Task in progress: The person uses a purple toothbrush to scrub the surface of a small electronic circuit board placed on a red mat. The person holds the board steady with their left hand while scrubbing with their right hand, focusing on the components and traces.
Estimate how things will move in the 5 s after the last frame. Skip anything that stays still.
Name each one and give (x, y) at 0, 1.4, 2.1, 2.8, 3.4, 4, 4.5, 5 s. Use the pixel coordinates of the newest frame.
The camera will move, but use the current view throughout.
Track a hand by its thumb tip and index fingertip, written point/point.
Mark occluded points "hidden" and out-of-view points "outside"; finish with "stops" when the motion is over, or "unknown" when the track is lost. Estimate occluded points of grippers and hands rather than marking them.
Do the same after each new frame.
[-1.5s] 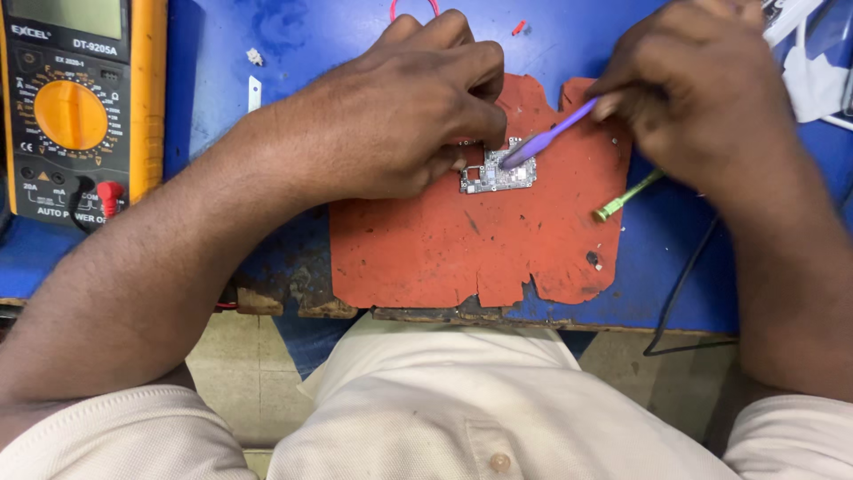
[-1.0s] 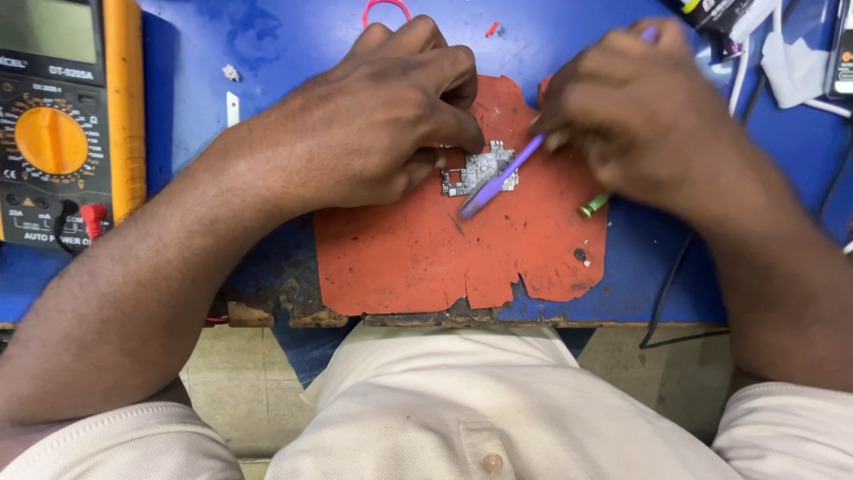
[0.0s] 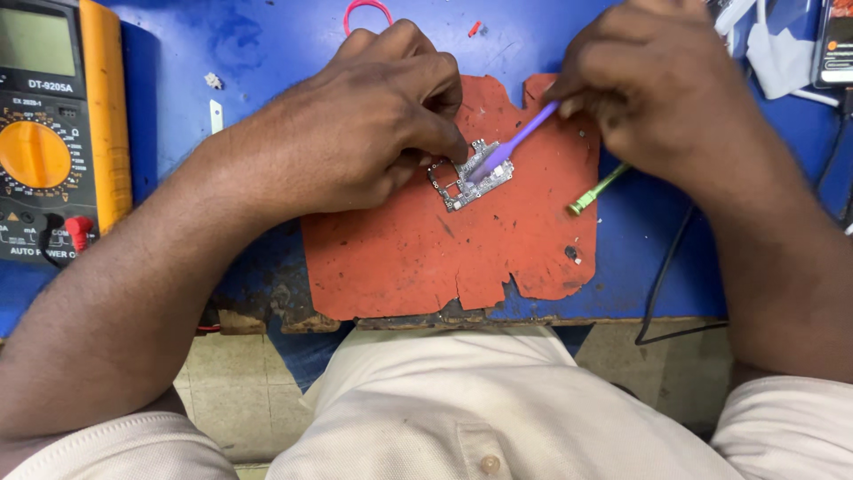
purple toothbrush: (517, 139) (525, 144) (507, 140) (484, 163) (480, 164) (484, 156) (515, 129) (483, 160)
left hand: (417, 177)/(459, 166) (413, 190)/(448, 166) (414, 186)/(440, 166) (413, 193)/(445, 165) (410, 195)/(441, 168) (414, 192)/(442, 165) stops
right hand: (570, 109)/(561, 109) (571, 105)/(573, 108) (551, 108)/(567, 110) (553, 127)/(552, 130) (549, 132)/(542, 138) (550, 118)/(546, 129) (559, 104)/(569, 101) (553, 119)/(548, 133)

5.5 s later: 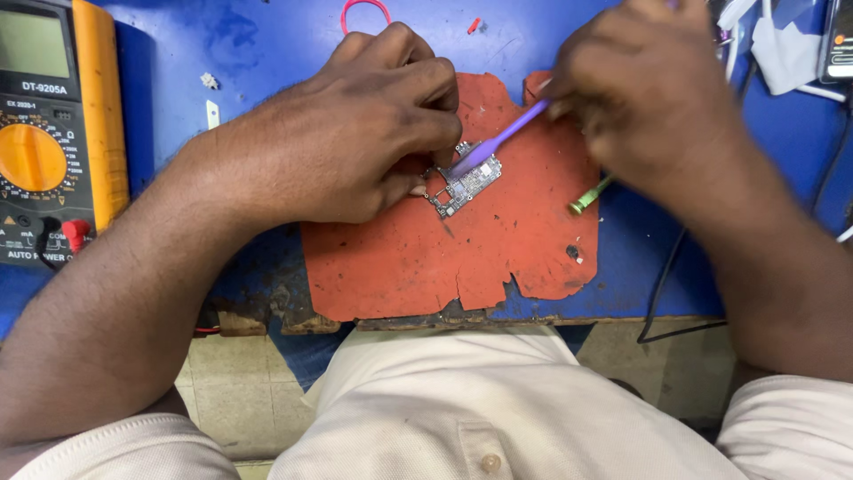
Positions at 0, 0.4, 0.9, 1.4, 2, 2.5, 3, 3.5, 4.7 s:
purple toothbrush: (505, 135) (481, 169) (521, 135) (480, 185) (490, 165) (519, 139) (482, 179) (527, 140) (505, 144)
right hand: (552, 101)/(564, 109) (554, 132)/(543, 144) (575, 105)/(573, 107) (550, 145)/(538, 145) (553, 137)/(543, 140) (565, 114)/(573, 106) (550, 135)/(541, 142) (573, 106)/(571, 101) (556, 112)/(564, 112)

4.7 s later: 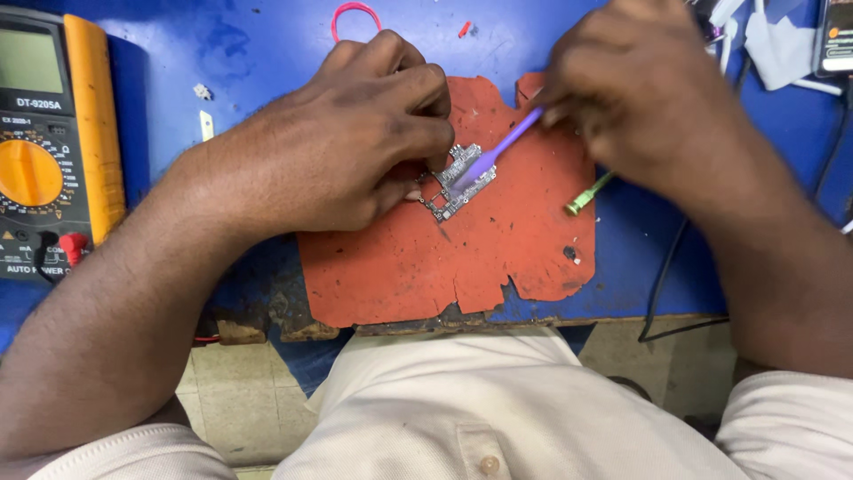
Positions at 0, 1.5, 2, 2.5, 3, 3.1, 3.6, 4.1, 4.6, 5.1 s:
purple toothbrush: (503, 147) (488, 154) (483, 159) (515, 136) (486, 176) (510, 148) (506, 166) (495, 169) (518, 138) (480, 175)
left hand: (410, 195)/(438, 165) (409, 195)/(432, 175) (409, 195)/(434, 171) (413, 193)/(446, 159) (415, 197)/(443, 163) (429, 187)/(454, 150) outside outside outside (411, 193)/(457, 140)
right hand: (552, 113)/(560, 113) (556, 121)/(546, 119) (547, 127)/(545, 121) (545, 107)/(567, 102) (553, 136)/(544, 138) (556, 115)/(563, 104) (577, 127)/(568, 125) (565, 129)/(561, 132) (561, 102)/(572, 104) (555, 135)/(542, 142)

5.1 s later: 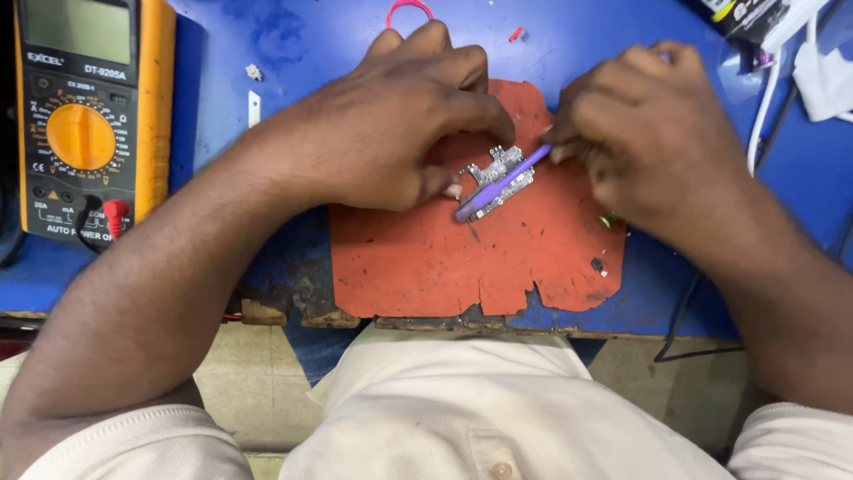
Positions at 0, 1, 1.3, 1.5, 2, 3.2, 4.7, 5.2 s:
purple toothbrush: (510, 177) (539, 140) (540, 143) (516, 158) (556, 127) (563, 141) (532, 157) (522, 157)
right hand: (590, 143)/(578, 149) (598, 112)/(597, 122) (590, 107)/(589, 101) (594, 123)/(596, 131) (589, 115)/(597, 125) (616, 112)/(615, 114) (611, 129)/(597, 129) (593, 123)/(587, 134)

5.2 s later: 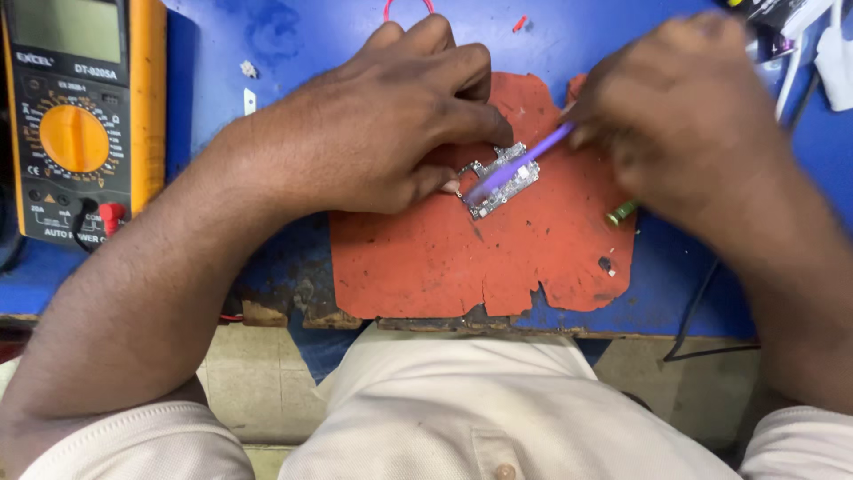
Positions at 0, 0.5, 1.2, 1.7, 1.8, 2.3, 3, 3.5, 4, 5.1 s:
purple toothbrush: (526, 157) (560, 127) (534, 142) (559, 128) (538, 140) (557, 126) (561, 125) (543, 141) (536, 147) (554, 134)
right hand: (600, 121)/(595, 133) (613, 93)/(627, 106) (610, 118)/(607, 121) (612, 98)/(627, 101) (616, 113)/(607, 120) (620, 94)/(623, 99) (622, 91)/(636, 97) (612, 110)/(627, 110) (625, 126)/(621, 129) (624, 100)/(635, 108)

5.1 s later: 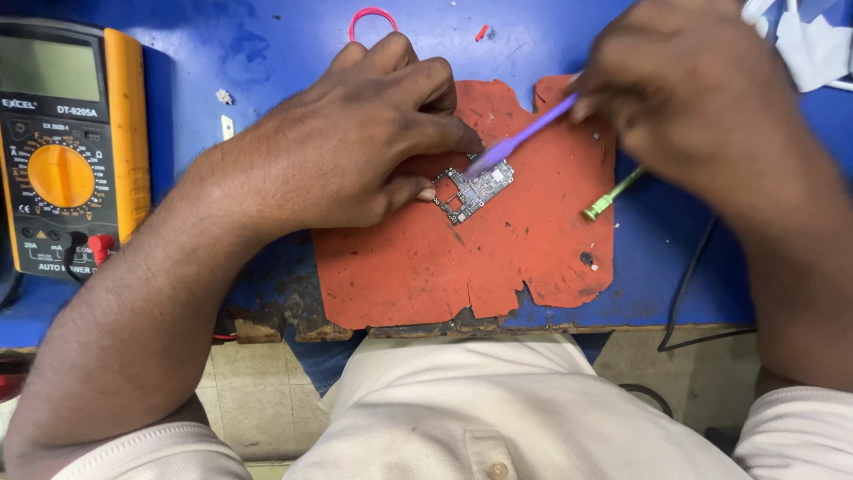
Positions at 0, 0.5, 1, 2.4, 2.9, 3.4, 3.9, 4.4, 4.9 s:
purple toothbrush: (525, 135) (503, 157) (539, 125) (502, 160) (534, 126) (498, 162) (538, 125) (502, 159) (516, 144)
right hand: (590, 98)/(600, 105) (583, 127)/(579, 131) (592, 87)/(608, 89) (572, 133)/(577, 130) (579, 94)/(599, 92) (578, 135)/(578, 136) (591, 91)/(600, 87) (584, 130)/(571, 135) (570, 116)/(585, 109)

